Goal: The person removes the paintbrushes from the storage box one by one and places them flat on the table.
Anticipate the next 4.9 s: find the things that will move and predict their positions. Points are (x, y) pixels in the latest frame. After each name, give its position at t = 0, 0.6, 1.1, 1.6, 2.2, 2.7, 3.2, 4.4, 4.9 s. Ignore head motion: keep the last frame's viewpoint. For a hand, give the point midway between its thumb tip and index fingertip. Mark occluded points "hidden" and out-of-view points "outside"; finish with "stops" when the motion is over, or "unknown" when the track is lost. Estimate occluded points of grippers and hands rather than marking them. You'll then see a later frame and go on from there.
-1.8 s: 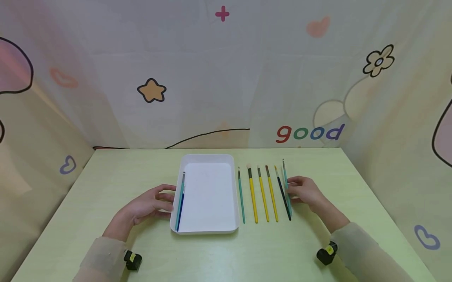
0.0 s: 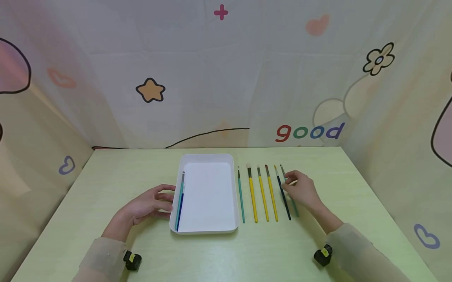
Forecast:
right hand: (282, 178) (253, 176) (234, 179) (219, 185) (206, 189) (196, 191) (190, 194) (185, 197) (182, 198)

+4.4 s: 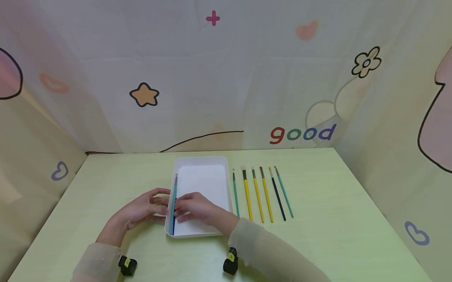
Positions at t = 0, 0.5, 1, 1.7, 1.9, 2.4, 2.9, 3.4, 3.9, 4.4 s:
teal paintbrush: (173, 203) (172, 200) (173, 200) (181, 200) (185, 199) (199, 197) (213, 190) (231, 187) (249, 185) (269, 184)
right hand: (180, 200) (177, 201) (178, 200) (186, 200) (190, 198) (203, 197) (217, 191) (233, 187) (250, 186) (269, 184)

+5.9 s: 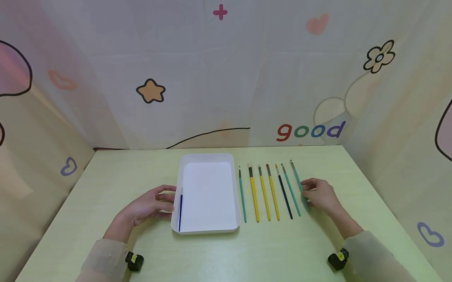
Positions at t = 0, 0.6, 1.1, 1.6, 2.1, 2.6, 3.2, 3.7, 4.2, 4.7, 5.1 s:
right hand: (299, 186) (299, 186) (286, 177) (256, 180) (236, 183) (220, 181) (206, 186) (200, 186) (196, 186) (194, 188) (187, 195)

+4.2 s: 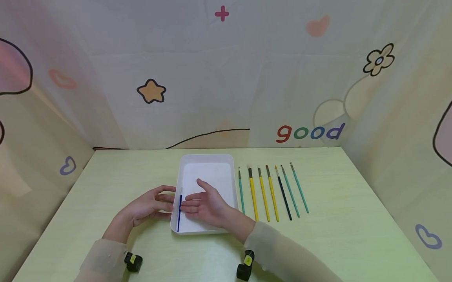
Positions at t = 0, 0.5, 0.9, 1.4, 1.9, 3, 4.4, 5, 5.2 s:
short dark blue paintbrush: (179, 209) (179, 209) (179, 209) (179, 208) (181, 208) (211, 201) (261, 199) (283, 192) (289, 189)
right hand: (196, 186) (193, 188) (186, 196) (183, 198) (184, 199) (211, 189) (257, 186) (278, 181) (283, 178)

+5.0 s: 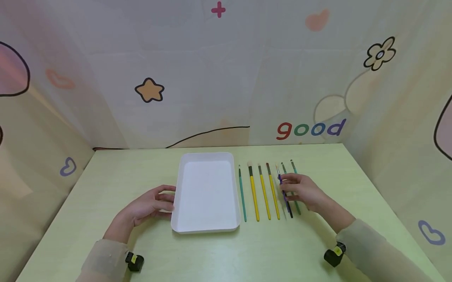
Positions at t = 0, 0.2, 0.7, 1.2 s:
short dark blue paintbrush: (283, 190) (289, 186) (303, 186) (311, 187)
right hand: (278, 179) (284, 176) (297, 176) (306, 179)

